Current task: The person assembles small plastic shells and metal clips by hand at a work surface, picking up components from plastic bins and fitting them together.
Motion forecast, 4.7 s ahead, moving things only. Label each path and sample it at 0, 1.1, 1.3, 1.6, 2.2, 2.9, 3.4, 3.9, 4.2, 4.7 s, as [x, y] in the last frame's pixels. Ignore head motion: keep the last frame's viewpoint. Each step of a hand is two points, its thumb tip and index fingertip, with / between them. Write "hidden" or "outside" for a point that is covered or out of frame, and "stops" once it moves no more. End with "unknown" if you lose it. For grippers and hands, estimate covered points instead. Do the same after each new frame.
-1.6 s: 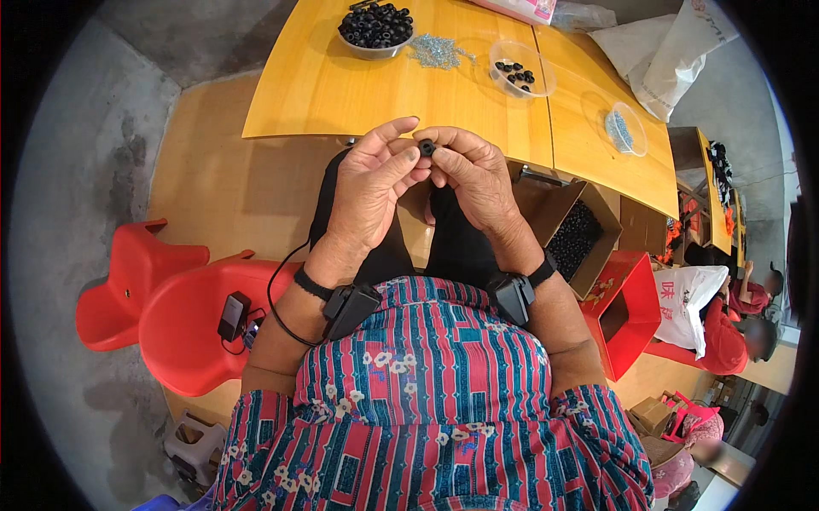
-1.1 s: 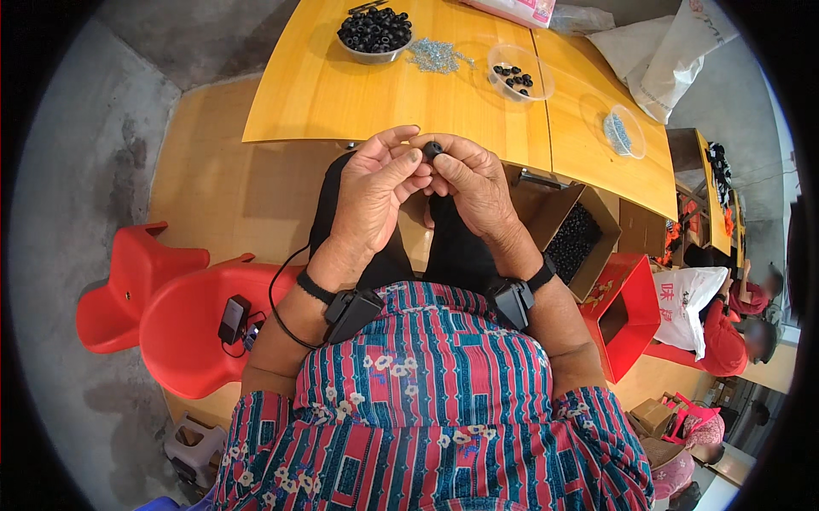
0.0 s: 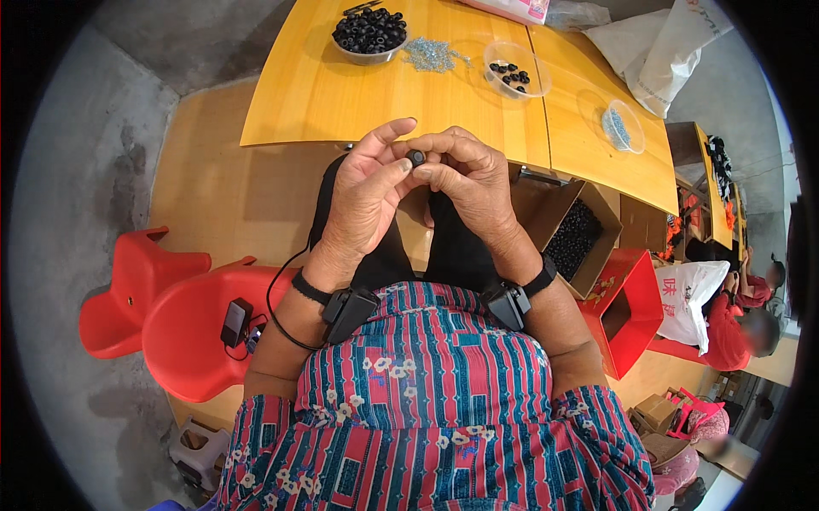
round black plastic shell: [416, 158] [409, 154] [397, 146] [384, 152] [367, 171] [373, 178] [369, 159] [403, 152] [414, 153] [401, 152]
black thread snips: [362, 8] [362, 8] [362, 8] [362, 8] [362, 8] [361, 20] outside [453, 125] [447, 156] [450, 160]
left hand: [402, 160]/[410, 125] [399, 156]/[404, 144] [387, 150]/[393, 140] [373, 154]/[373, 148] [359, 173]/[361, 169] [368, 182]/[367, 176] [360, 158]/[365, 151] [391, 159]/[397, 140] [402, 159]/[405, 141] [391, 158]/[395, 140]
right hand: [419, 173]/[414, 150] [419, 158]/[425, 151] [405, 142]/[412, 140] [388, 1]/outside [374, 13]/[361, 10] [378, 25]/[374, 19] outside [495, 138]/[498, 135] [462, 165]/[460, 135] [453, 166]/[441, 154]

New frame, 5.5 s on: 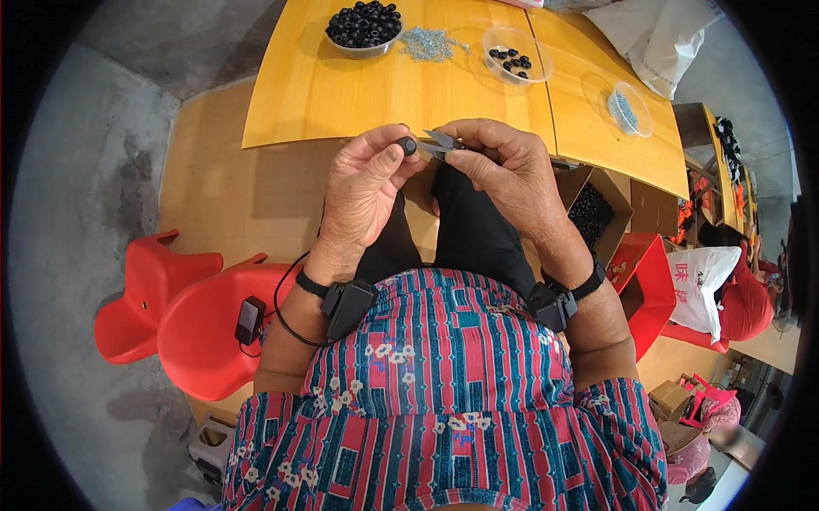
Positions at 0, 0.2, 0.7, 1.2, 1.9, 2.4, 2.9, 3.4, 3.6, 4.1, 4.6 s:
round black plastic shell: [407, 146] [406, 145] [405, 144] [409, 147] [405, 137] [405, 145] [403, 140] [404, 138] [403, 139] [399, 135] [394, 116]
black thread snips: [452, 147] [451, 148] [451, 149] [451, 150] [452, 142] [444, 151] [445, 149] [444, 146] [443, 146] [442, 142] [418, 120]
left hand: [392, 149]/[400, 130] [391, 149]/[399, 131] [391, 146]/[401, 129] [394, 148]/[404, 133] [395, 144]/[395, 121] [387, 153]/[393, 132] [390, 149]/[402, 126] [388, 143]/[399, 122] [390, 145]/[397, 124] [395, 144]/[393, 123] [387, 123]/[387, 108]
right hand: [456, 153]/[447, 137] [456, 154]/[447, 141] [458, 155]/[449, 140] [458, 157]/[453, 135] [459, 151]/[452, 132] [445, 163]/[446, 146] [448, 158]/[447, 145] [441, 154]/[441, 135] [442, 155]/[442, 132] [437, 152]/[441, 127] [424, 134]/[426, 111]

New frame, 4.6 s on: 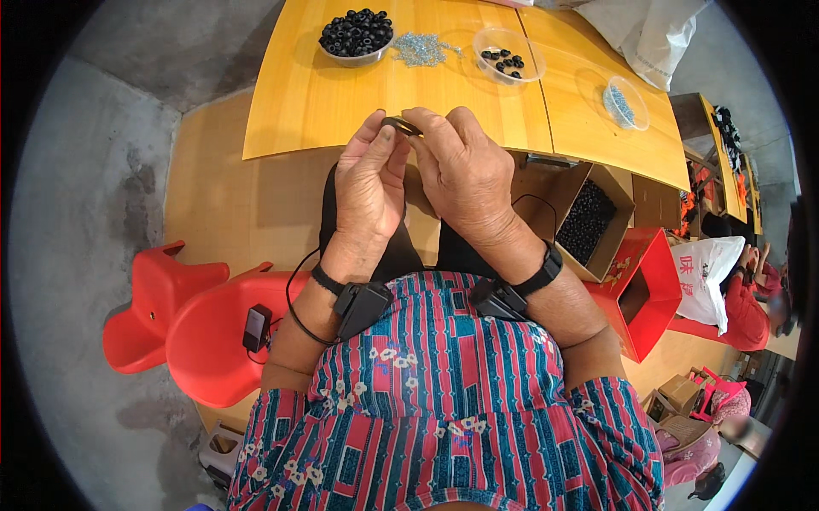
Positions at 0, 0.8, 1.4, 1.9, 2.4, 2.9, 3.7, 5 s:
round black plastic shell: [389, 124] [394, 132] [391, 129] [390, 132] [391, 134] [378, 139] [374, 152] [432, 171]
black thread snips: [409, 129] [426, 140] [418, 138] [422, 138] [421, 138] [421, 142] [431, 107] [403, 98]
left hand: [383, 131]/[382, 116] [388, 139]/[391, 123] [383, 134]/[375, 106] [388, 138]/[378, 113] [383, 138]/[378, 114] [372, 142]/[371, 121] [367, 158]/[366, 147] [430, 178]/[422, 141]
right hand: [419, 140]/[419, 118] [426, 148]/[431, 125] [416, 145]/[417, 131] [424, 146]/[425, 128] [419, 145]/[420, 131] [420, 148]/[419, 136] [429, 113]/[428, 102] [440, 178]/[432, 159]

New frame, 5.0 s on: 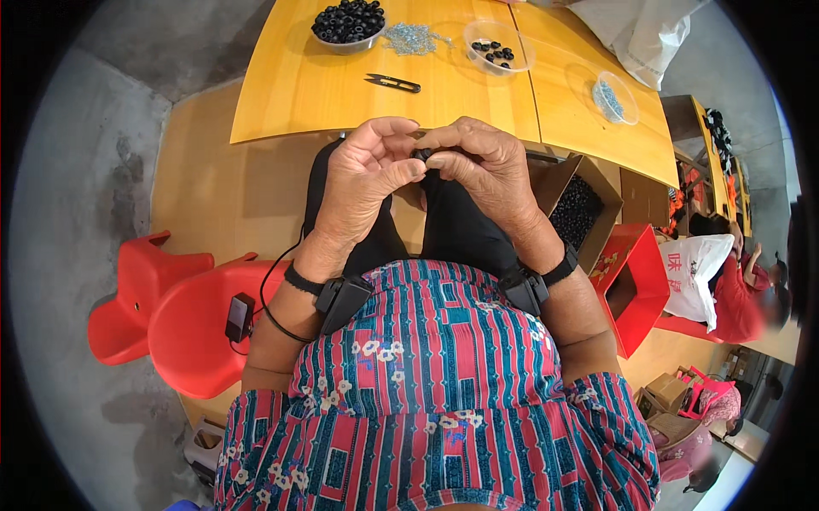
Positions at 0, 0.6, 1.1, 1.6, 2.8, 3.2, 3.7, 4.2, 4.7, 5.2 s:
round black plastic shell: [420, 156] [412, 149] [417, 148] [414, 143] [394, 140] stops
left hand: [417, 163]/[411, 125] [411, 159]/[405, 126] [406, 149]/[408, 137] [411, 147]/[412, 135] [380, 143]/[386, 130] [377, 140]/[381, 124] [376, 142]/[384, 124] stops
right hand: [428, 163]/[420, 143] [426, 154]/[418, 138] [430, 150]/[428, 137] [429, 145]/[432, 135] [436, 129]/[419, 133] [433, 126]/[413, 134] [424, 133]/[408, 129] stops

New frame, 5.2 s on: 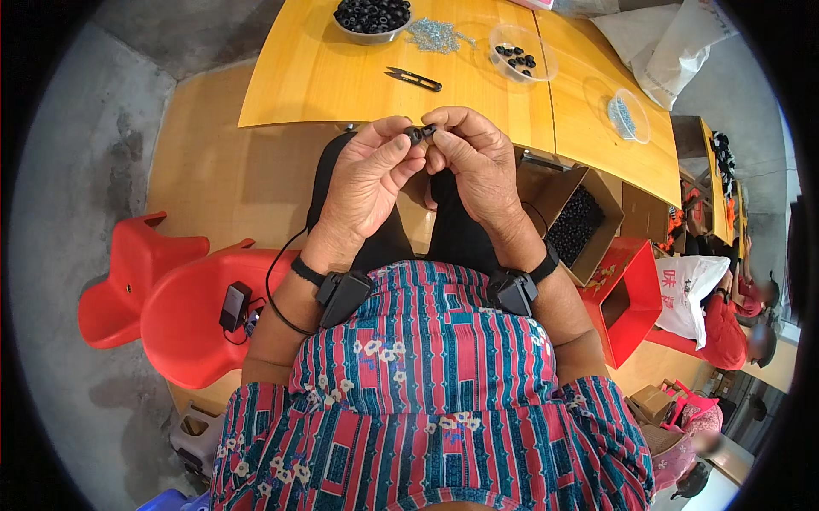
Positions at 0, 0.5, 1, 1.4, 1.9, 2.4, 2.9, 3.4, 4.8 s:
right hand: [438, 133]/[426, 121] [436, 136]/[423, 123] [435, 133]/[423, 119] [434, 134]/[422, 122] [434, 136]/[428, 125] [425, 143]/[419, 128] [424, 143]/[421, 130] [429, 137]/[426, 126] [434, 139]/[428, 125]

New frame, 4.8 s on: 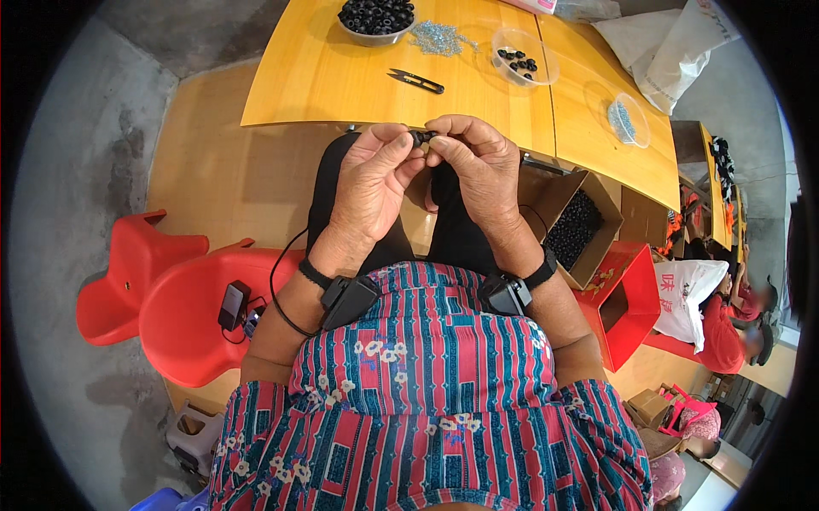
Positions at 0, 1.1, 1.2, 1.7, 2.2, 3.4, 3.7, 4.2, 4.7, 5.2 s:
round black plastic shell: hidden [413, 139] [413, 140] [424, 164] [422, 169] [417, 156] [417, 142] [415, 134] stops
small black plastic insert: [430, 135] [422, 140] [423, 141] [430, 170] [430, 174] [423, 161] [425, 146] [426, 130] stops
right hand: [436, 141]/[430, 127] [427, 143]/[429, 137] [428, 144]/[429, 141] [429, 179]/[410, 147] [430, 181]/[409, 160] [425, 167]/[414, 148] [429, 148]/[427, 137] [430, 139]/[427, 127] stops

